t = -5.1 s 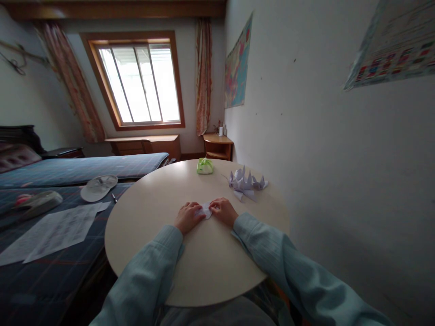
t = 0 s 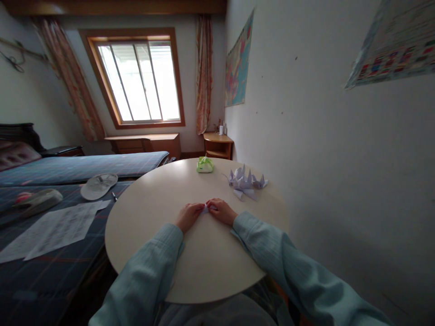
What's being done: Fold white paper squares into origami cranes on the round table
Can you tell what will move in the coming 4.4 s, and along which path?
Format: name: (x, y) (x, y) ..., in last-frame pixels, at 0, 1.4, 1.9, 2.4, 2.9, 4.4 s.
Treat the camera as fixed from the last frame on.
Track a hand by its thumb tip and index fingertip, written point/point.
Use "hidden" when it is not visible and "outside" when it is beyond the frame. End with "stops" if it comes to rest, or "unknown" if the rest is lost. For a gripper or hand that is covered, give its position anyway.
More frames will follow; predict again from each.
left hand: (203, 210)/(208, 208) (204, 210)/(207, 210) (202, 209)/(206, 208) (208, 217)/(207, 211) stops

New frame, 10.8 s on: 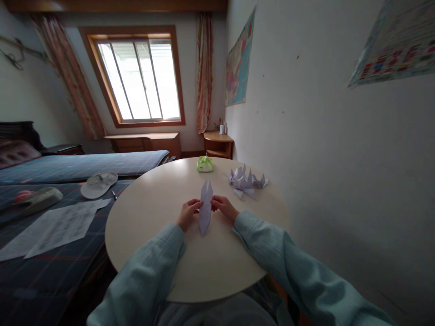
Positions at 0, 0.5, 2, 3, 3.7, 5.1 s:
right hand: (210, 201)/(211, 207) (210, 202)/(211, 207) (210, 198)/(211, 201) (208, 201)/(210, 201) (209, 202)/(211, 201) (209, 201)/(206, 200)

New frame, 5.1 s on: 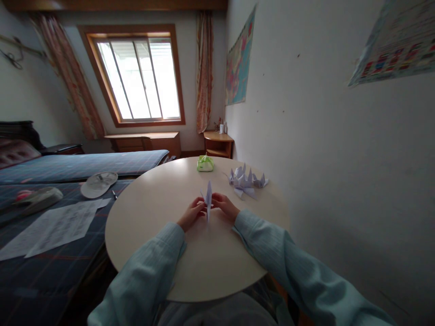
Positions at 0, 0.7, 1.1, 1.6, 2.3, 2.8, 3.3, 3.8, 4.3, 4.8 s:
folded white origami paper: (209, 201) (213, 203) (213, 203) (209, 204) (205, 193) (205, 194) (204, 194) (203, 201) (202, 196) (200, 194)
left hand: (208, 202)/(207, 203) (206, 204)/(205, 196) (208, 208)/(210, 194) (209, 206)/(209, 201) (204, 200)/(205, 201) (205, 201)/(202, 198) (207, 203)/(205, 202) stops
right hand: (209, 200)/(206, 199) (212, 196)/(217, 195) (212, 195)/(217, 195) (210, 199)/(212, 194) (209, 199)/(211, 200) (209, 201)/(213, 199) (208, 202)/(210, 199) (207, 206)/(209, 206) (208, 201)/(210, 199) (208, 200)/(211, 201)

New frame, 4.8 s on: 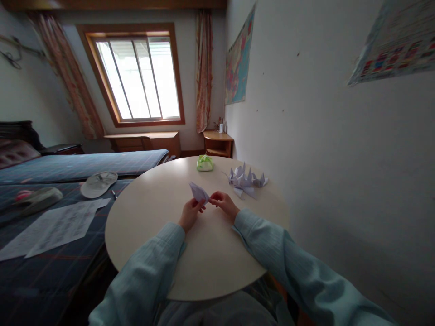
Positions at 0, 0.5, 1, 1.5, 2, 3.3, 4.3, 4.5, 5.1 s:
right hand: (208, 200)/(211, 200) (210, 199)/(214, 199) (206, 207)/(212, 207) (205, 212)/(207, 210) (205, 213)/(203, 209) (208, 205)/(205, 203) stops

